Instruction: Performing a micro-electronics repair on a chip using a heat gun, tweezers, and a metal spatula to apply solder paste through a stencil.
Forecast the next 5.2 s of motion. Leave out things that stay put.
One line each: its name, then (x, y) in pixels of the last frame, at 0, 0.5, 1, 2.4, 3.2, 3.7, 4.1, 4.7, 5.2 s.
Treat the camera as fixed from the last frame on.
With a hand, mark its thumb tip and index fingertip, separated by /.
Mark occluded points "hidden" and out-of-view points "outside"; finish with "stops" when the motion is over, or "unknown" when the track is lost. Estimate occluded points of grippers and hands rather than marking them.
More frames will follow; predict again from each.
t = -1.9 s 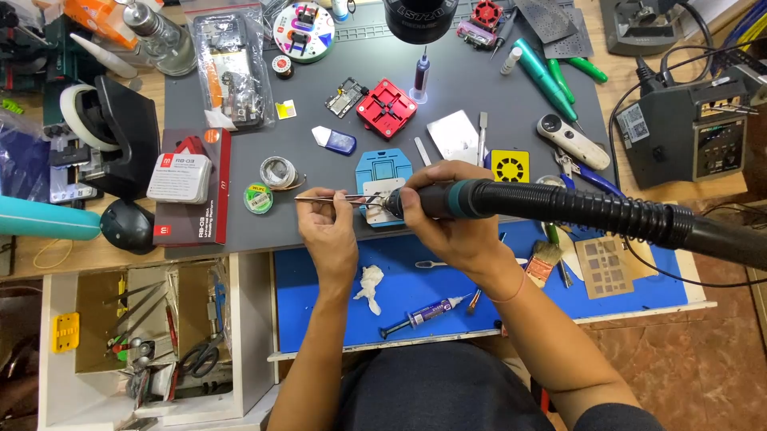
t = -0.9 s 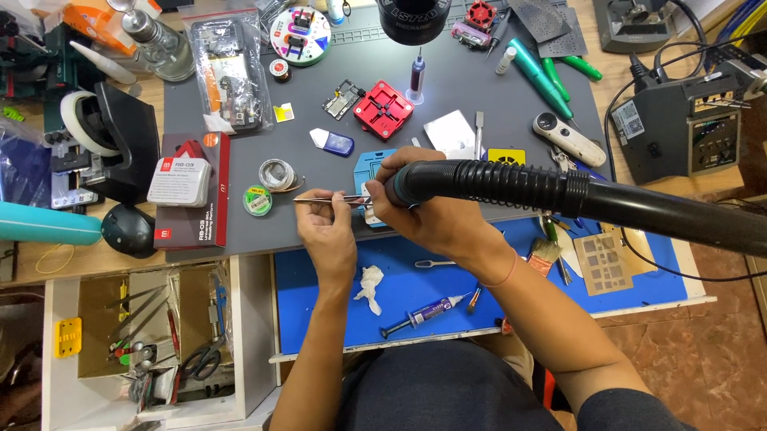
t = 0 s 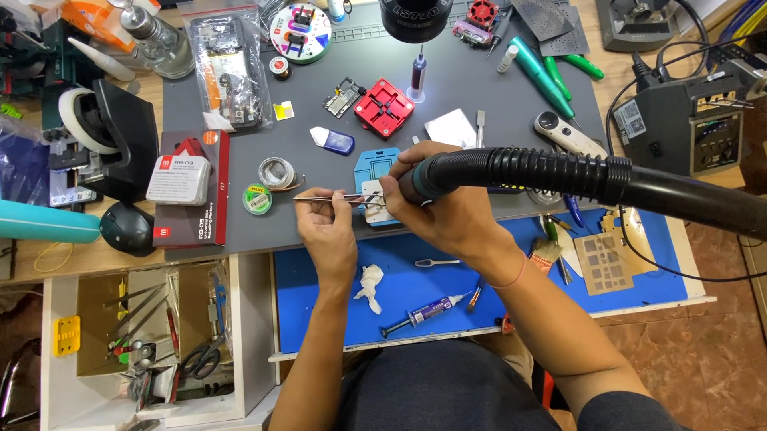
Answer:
black hot air gun with teal ring and hose: (424, 181) (434, 179) (443, 178) (460, 162) (458, 162) (457, 162) (458, 163) (464, 164) (465, 164)
right hand: (386, 181)/(399, 177) (393, 181)/(405, 171) (402, 174)/(416, 161) (411, 162)/(433, 139) (409, 163)/(429, 140) (409, 162)/(429, 140) (408, 166)/(430, 141) stops

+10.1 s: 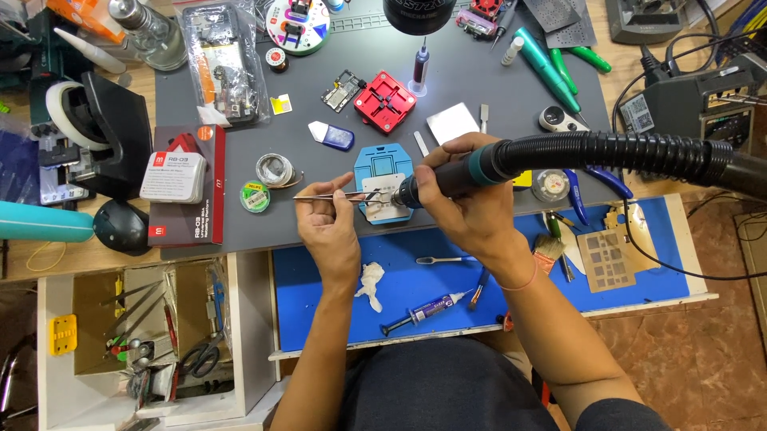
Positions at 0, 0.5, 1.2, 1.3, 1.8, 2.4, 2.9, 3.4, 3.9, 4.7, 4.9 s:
black hot air gun with teal ring and hose: (475, 169) (478, 170) (480, 169) (478, 169) (476, 168) (474, 166) (465, 169) (460, 168) stops
left hand: (341, 194)/(330, 187) (343, 195)/(315, 173) (342, 194)/(323, 173) stops
right hand: (418, 170)/(444, 146) (420, 170)/(444, 145) (420, 168)/(447, 144) (420, 168)/(446, 145) (418, 167)/(445, 143) (417, 166)/(443, 142) (410, 167)/(434, 143) (404, 167)/(430, 141) (403, 164)/(429, 139) stops

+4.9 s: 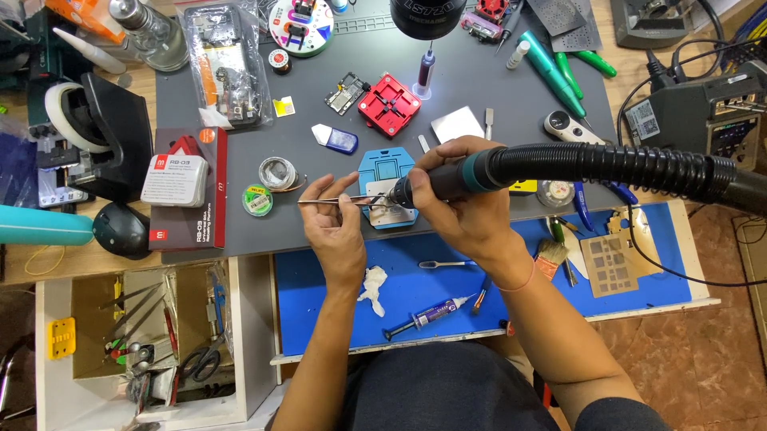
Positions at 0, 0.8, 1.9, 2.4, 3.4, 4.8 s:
black hot air gun with teal ring and hose: (469, 174) (479, 169) (484, 162) (488, 164) (490, 166) (512, 150)
right hand: (414, 168)/(441, 145) (420, 171)/(447, 147) (423, 164)/(451, 140) (426, 168)/(453, 142) (428, 167)/(455, 143) (445, 149)/(477, 122)

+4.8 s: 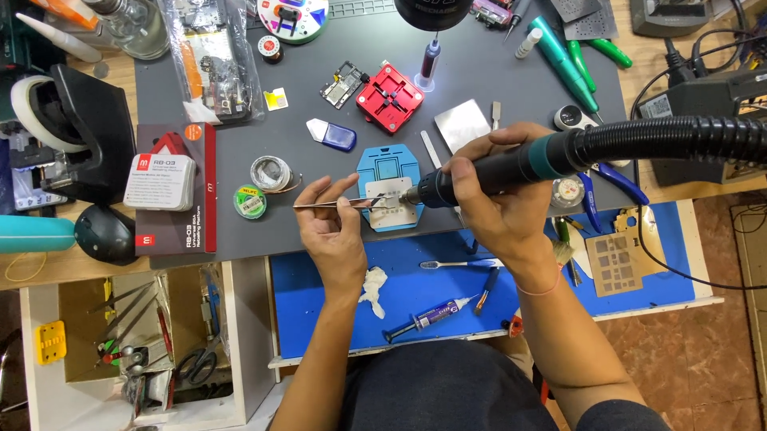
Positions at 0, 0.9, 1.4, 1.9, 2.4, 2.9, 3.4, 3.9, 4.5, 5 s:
black hot air gun with teal ring and hose: (529, 162) (525, 144) (529, 147) (531, 145) (522, 153) (523, 157) (530, 156) (514, 167) (507, 171) (506, 170)
right hand: (455, 159)/(490, 130) (454, 145)/(493, 116) (459, 148)/(501, 126) (461, 145)/(505, 124) (452, 154)/(493, 131) (454, 158)/(497, 136) (460, 153)/(504, 133) (444, 165)/(489, 141) (439, 169)/(480, 145) (438, 168)/(479, 144)

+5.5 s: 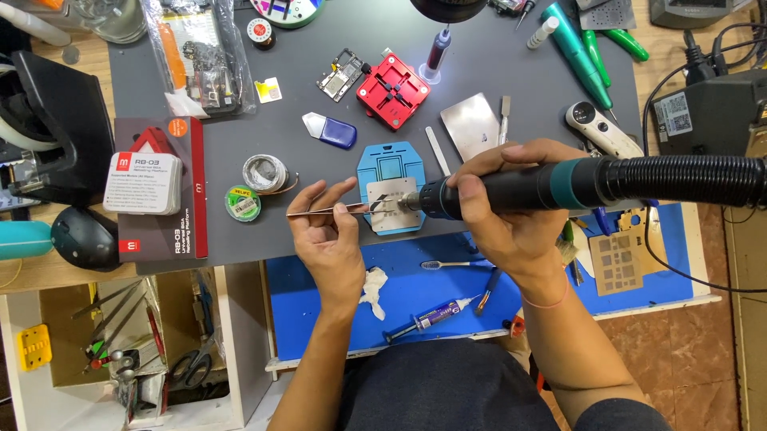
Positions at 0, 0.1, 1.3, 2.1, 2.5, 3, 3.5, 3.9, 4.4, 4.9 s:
black hot air gun with teal ring and hose: (542, 187) (542, 188) (541, 189) (535, 183) (530, 181) (515, 181) (525, 190) (531, 195) (537, 194) (543, 195)
right hand: (463, 178)/(518, 157) (463, 179)/(518, 157) (462, 180)/(516, 156) (458, 177)/(508, 150) (454, 176)/(503, 150) (443, 176)/(488, 152) (450, 184)/(498, 159) (456, 189)/(506, 166) (461, 188)/(512, 164) (466, 189)/(518, 165)

